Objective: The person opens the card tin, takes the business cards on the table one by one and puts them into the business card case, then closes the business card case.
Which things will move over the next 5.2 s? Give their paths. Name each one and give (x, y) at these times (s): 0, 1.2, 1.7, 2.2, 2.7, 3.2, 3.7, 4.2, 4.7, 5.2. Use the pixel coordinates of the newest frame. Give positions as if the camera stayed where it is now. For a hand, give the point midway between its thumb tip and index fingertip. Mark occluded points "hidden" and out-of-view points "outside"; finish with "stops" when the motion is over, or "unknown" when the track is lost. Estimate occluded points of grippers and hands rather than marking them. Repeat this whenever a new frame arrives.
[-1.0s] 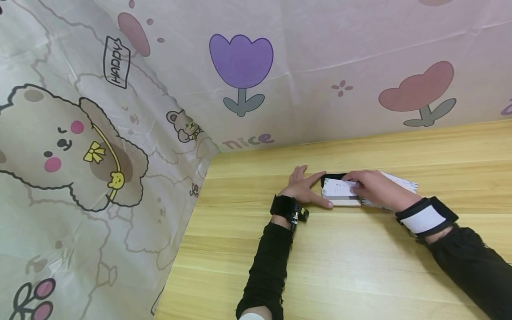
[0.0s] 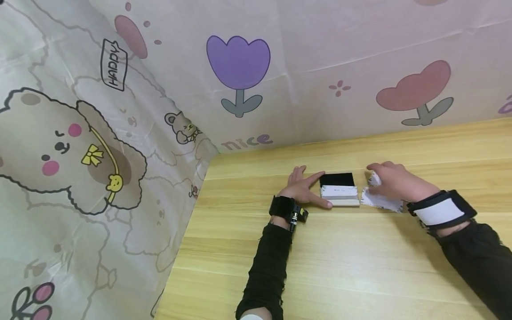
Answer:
white patterned business card: (379, 180) (379, 170) (366, 170) (363, 170) (349, 175) (344, 176) (339, 182) (339, 184) stops
right hand: (376, 182) (389, 160) (377, 165) (373, 168) (360, 172) (357, 173) (352, 178) (351, 180) stops

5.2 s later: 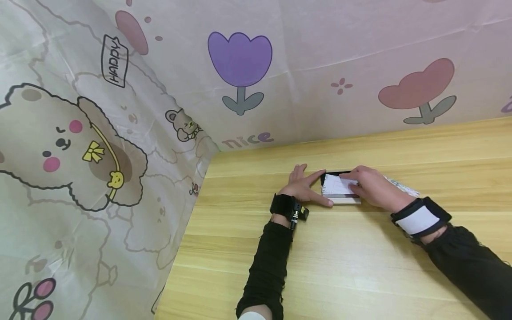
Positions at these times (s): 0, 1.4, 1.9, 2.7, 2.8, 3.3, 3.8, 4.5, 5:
white patterned business card: hidden (378, 185) (377, 181) (374, 163) (372, 160) (363, 160) (345, 171) (340, 182) (340, 184)
white patterned business card: hidden hidden hidden (372, 169) (372, 169) (370, 179) hidden hidden hidden
right hand: (352, 182) (389, 189) (389, 185) (386, 165) (384, 163) (376, 168) (361, 173) (356, 177) (351, 181)

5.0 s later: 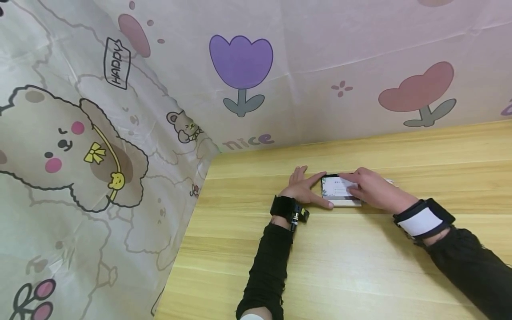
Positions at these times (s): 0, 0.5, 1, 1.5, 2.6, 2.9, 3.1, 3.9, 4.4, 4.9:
white patterned business card: hidden hidden (384, 181) (384, 181) (373, 182) (376, 173) (375, 166) (341, 180) (340, 187) (340, 189)
right hand: (351, 183) (351, 185) (349, 188) (350, 193) (386, 186) (392, 176) (391, 168) (355, 177) (349, 182) (348, 185)

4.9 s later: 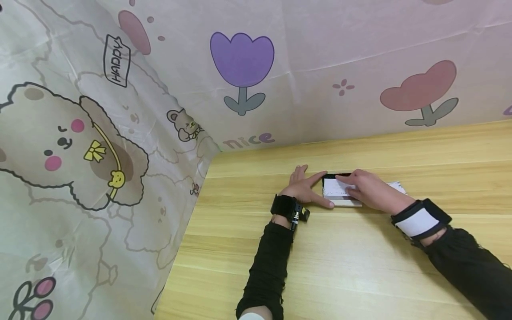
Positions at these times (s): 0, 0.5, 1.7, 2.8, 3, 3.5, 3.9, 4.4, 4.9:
white patterned business card: (396, 188) (396, 188) (385, 195) (380, 174) (367, 171) (346, 179) (343, 185) stops
right hand: (349, 184) (350, 189) (392, 198) (386, 164) (375, 165) (358, 176) (350, 181) (349, 184) (348, 186)

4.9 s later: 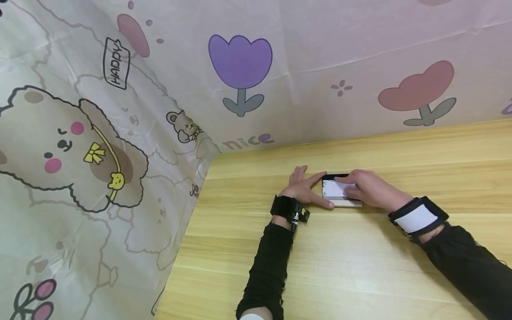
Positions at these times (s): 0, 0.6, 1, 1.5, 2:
right hand: (347, 186) (345, 203) (346, 203) (349, 192) unknown

